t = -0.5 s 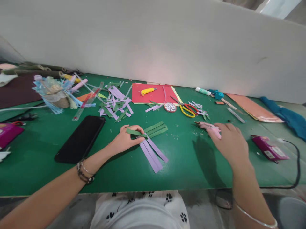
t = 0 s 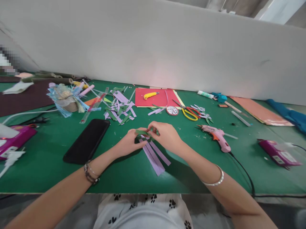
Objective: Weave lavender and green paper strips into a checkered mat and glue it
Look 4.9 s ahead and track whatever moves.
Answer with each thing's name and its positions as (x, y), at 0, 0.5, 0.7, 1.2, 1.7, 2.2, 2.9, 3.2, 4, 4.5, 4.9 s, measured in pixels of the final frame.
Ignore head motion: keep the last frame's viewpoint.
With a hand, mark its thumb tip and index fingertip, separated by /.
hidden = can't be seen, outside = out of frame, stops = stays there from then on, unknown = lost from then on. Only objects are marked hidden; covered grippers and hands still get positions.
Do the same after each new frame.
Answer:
left hand: (146, 140)/(149, 133) (146, 141)/(151, 128) (145, 143)/(149, 135) (145, 145)/(148, 140) (146, 149)/(151, 145) (147, 161)/(154, 148) (146, 169)/(154, 149) unknown
right hand: (150, 133)/(148, 132) (154, 131)/(151, 130) (159, 131)/(156, 132) (167, 132)/(164, 133) (170, 132)/(167, 133) (171, 132)/(167, 133) (171, 133)/(168, 133) (172, 133)/(168, 133) (171, 133)/(169, 132) (172, 132)/(169, 130) (165, 135)/(158, 136)

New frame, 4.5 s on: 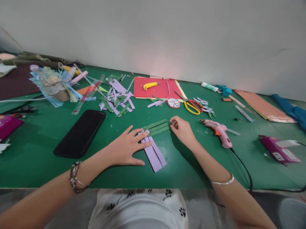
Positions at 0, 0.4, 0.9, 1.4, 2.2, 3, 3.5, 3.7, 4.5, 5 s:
left hand: (144, 164)/(152, 144) (145, 164)/(150, 140) (145, 164)/(148, 138) (145, 164)/(148, 138) (144, 164)/(148, 138) (145, 161)/(149, 137) (149, 155)/(151, 135) (149, 155)/(151, 136) (149, 152)/(149, 137) (148, 134)/(149, 128)
right hand: (172, 126)/(169, 124) (166, 130)/(158, 131) (160, 135)/(152, 135) (154, 141)/(151, 136) (166, 137)/(162, 130) (159, 140)/(155, 134) (160, 136)/(157, 135) (161, 135)/(159, 136) (163, 138)/(159, 135) (174, 127)/(173, 131)

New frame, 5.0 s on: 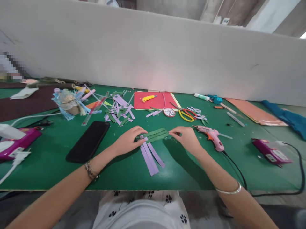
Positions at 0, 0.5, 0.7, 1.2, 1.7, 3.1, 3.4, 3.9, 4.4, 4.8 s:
pink hot glue gun: (211, 134) (211, 134) (211, 134) (211, 134) (211, 133) (161, 127) (163, 126) (168, 125) (174, 123) (178, 123)
left hand: (146, 139)/(148, 135) (153, 137)/(151, 135) (154, 134)/(150, 135) (147, 135)/(145, 137) (140, 139)/(141, 140) (139, 137)/(139, 140) stops
right hand: (169, 133)/(168, 136) (174, 134)/(170, 134) (167, 133)/(165, 127) (200, 137)/(196, 143) (214, 141)/(216, 145) (166, 135)/(167, 130) (167, 135)/(169, 130) (173, 133)/(174, 128) (180, 132)/(181, 126) (183, 131)/(184, 126)

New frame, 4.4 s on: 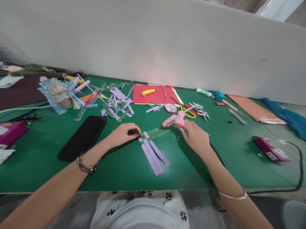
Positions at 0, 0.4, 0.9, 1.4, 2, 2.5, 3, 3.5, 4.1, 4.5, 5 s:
pink hot glue gun: (176, 120) (181, 119) (186, 118) (213, 127) stops
left hand: (139, 134)/(140, 136) (140, 133)/(138, 136) (140, 133)/(136, 136) (141, 132)/(138, 135) (143, 131)/(142, 134) (141, 135)/(141, 136) (144, 145)/(146, 140) (147, 155)/(151, 142) stops
right hand: (182, 129)/(183, 123) (186, 128)/(187, 123) (190, 127)/(193, 122) (210, 131)/(215, 135) (144, 124)/(143, 116) (156, 124)/(154, 125) (162, 123)/(160, 124) stops

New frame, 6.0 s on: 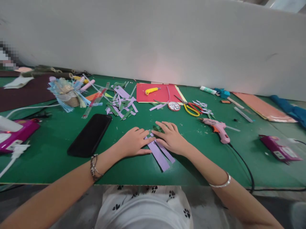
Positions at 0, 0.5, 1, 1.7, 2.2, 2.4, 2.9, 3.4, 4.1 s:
left hand: (152, 151)/(154, 139) (152, 151)/(154, 139) (151, 150)/(154, 139) (151, 150)/(154, 139) (151, 144)/(150, 136) (158, 137)/(155, 132) (171, 146)/(168, 144) (153, 138)/(153, 133) (153, 143)/(153, 134)
right hand: (156, 140)/(152, 134) (155, 139)/(152, 131) (163, 132)/(160, 127) (177, 124)/(174, 127) (173, 125)/(178, 132) (170, 129)/(174, 137) (163, 142)/(175, 141) (172, 128)/(171, 123) (168, 125)/(167, 121)

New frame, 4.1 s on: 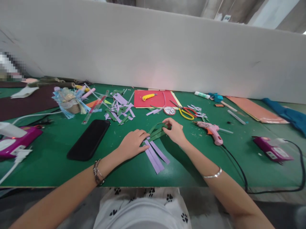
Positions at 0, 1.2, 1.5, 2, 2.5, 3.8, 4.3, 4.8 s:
pink hot glue gun: (211, 128) (211, 128) (211, 128) (193, 116) (168, 124) (168, 125) (172, 122) (177, 120)
left hand: (148, 146)/(149, 137) (146, 137)/(146, 140) (146, 140)/(147, 146) (142, 144)/(143, 149) (138, 143)/(140, 149) (140, 145)/(138, 151) stops
right hand: (163, 129)/(161, 124) (200, 128)/(202, 129) (213, 139)/(217, 141) (193, 129)/(197, 127) (172, 133)/(178, 130) (173, 131)/(177, 129) (178, 130)/(182, 127) (182, 128)/(185, 126)

